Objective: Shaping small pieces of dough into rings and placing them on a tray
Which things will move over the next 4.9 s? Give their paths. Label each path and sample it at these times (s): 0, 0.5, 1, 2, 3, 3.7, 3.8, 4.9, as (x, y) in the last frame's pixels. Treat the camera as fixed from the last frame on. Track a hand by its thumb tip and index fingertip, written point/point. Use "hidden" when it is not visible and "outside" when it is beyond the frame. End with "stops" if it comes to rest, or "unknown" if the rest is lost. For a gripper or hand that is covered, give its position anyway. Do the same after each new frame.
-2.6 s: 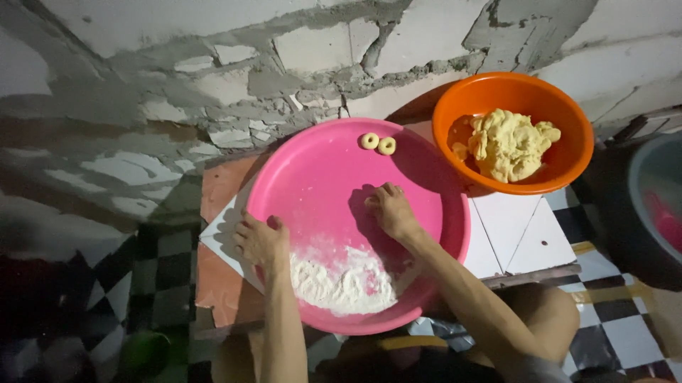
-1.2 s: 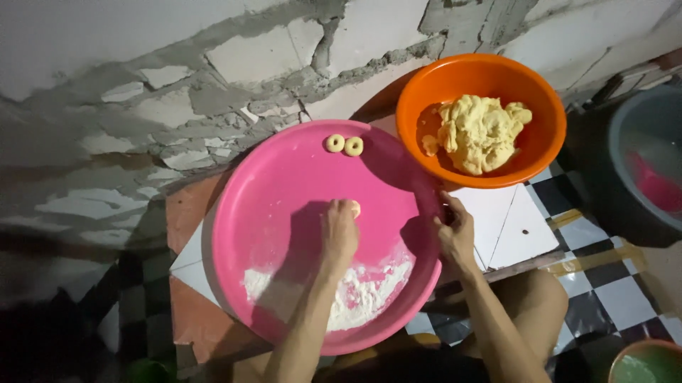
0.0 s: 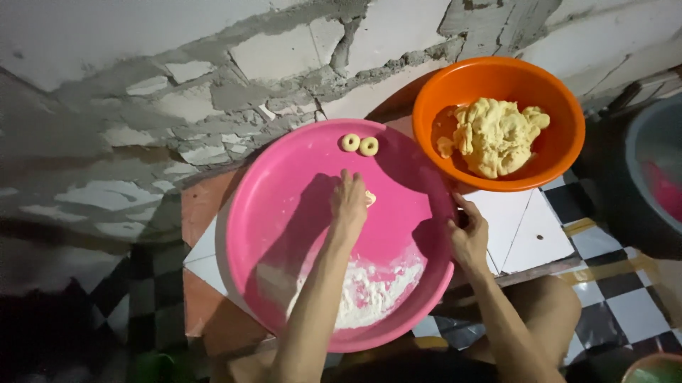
small piece of dough: (367, 198) (363, 202) (359, 207) (364, 211) (375, 220) (373, 219) (372, 225) (368, 220)
left hand: (365, 201)/(358, 181) (373, 208)/(354, 200) (360, 207)/(357, 200) (371, 208)/(367, 206) (382, 229)/(375, 225) (367, 232)/(372, 219) (370, 233)/(370, 224) (372, 219)/(365, 211)
right hand: (447, 224)/(454, 194) (443, 232)/(450, 205) (451, 227)/(451, 214) (445, 228)/(454, 202) stops

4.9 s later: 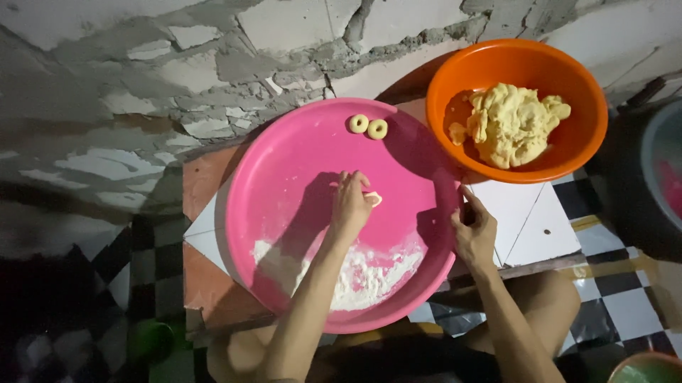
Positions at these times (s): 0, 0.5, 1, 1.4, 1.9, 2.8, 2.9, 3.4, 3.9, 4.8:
small piece of dough: (372, 199) (374, 196) (370, 187) (366, 193) (370, 191) (367, 195) (370, 193) (376, 197) (381, 189) (386, 193)
left hand: (376, 198)/(369, 190) (374, 203)/(374, 199) (365, 192)/(366, 187) (366, 197)/(361, 189) (378, 191)/(369, 191) (365, 199)/(365, 196) (368, 191)/(364, 192) (372, 203)/(377, 201) (379, 189)/(380, 188) (380, 195)/(383, 194)

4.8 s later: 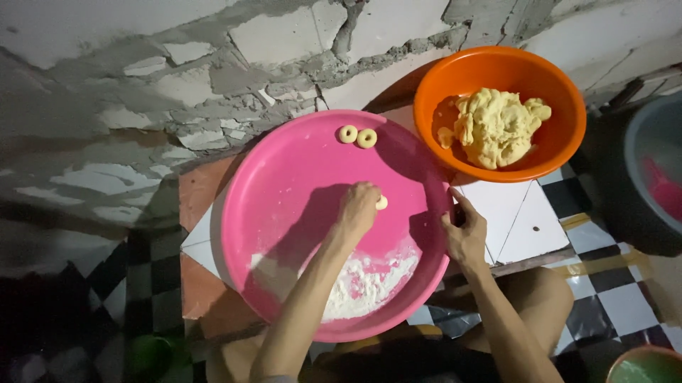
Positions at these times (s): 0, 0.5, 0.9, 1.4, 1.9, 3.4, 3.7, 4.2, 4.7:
left hand: (373, 205)/(376, 203) (373, 215)/(372, 204) (380, 218)/(382, 209) (370, 209)/(365, 213) (388, 207)/(382, 209) (386, 206)/(385, 206) (383, 204)/(384, 208) (386, 205)/(384, 207) (253, 230)/(229, 220)
right hand: (444, 216)/(449, 192) (442, 214)/(447, 190) (442, 214)/(446, 191) (443, 215)/(447, 191) (442, 216)/(447, 193) (443, 215)/(446, 193) (442, 213)/(446, 191) (442, 215)/(445, 194) (366, 215)/(363, 203)

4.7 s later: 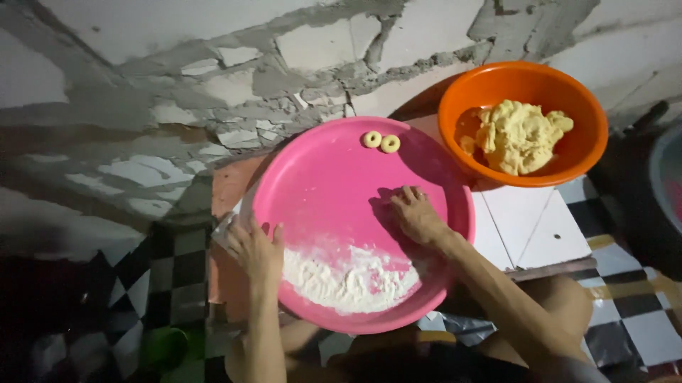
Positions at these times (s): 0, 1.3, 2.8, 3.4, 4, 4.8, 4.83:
left hand: (281, 223)/(259, 212) (266, 213)/(249, 211) (262, 206)/(247, 208) (266, 206)/(250, 208) (267, 209)/(251, 209) stops
right hand: (390, 215)/(387, 204) (351, 234)/(340, 201) (354, 202)/(356, 172) (342, 227)/(340, 195) (330, 226)/(326, 190) (334, 247)/(329, 209) (330, 240)/(326, 202)

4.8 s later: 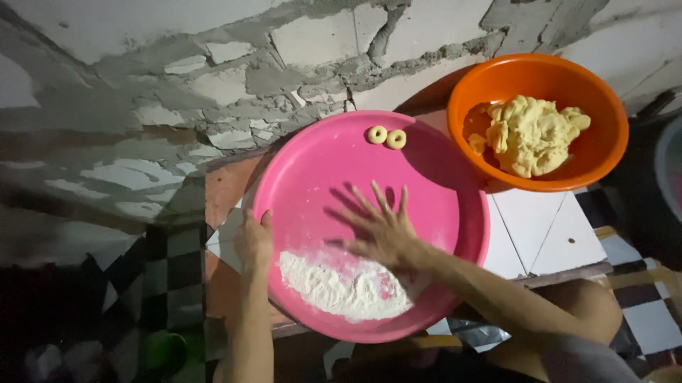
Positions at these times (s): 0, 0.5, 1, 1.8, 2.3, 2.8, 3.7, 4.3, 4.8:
right hand: (336, 243)/(330, 202) (335, 234)/(329, 193) (341, 226)/(335, 192) unknown

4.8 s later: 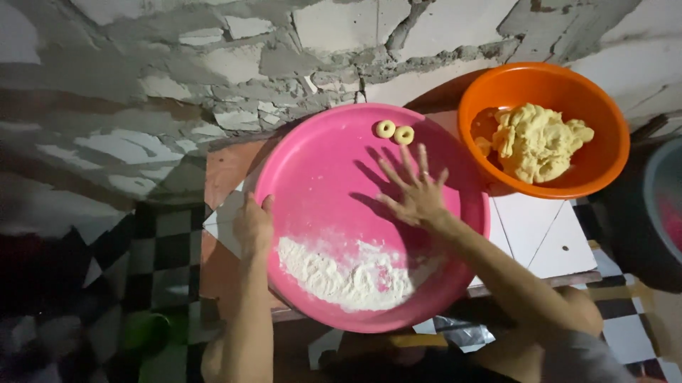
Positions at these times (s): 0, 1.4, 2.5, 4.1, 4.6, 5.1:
left hand: (269, 197)/(251, 198) (271, 197)/(254, 199) (269, 198)/(251, 200) (271, 196)/(253, 200) (276, 190)/(263, 197) (279, 188)/(264, 192)
right hand: (366, 199)/(369, 158) (361, 222)/(367, 175) (324, 222)/(324, 178) (371, 197)/(373, 177) unknown

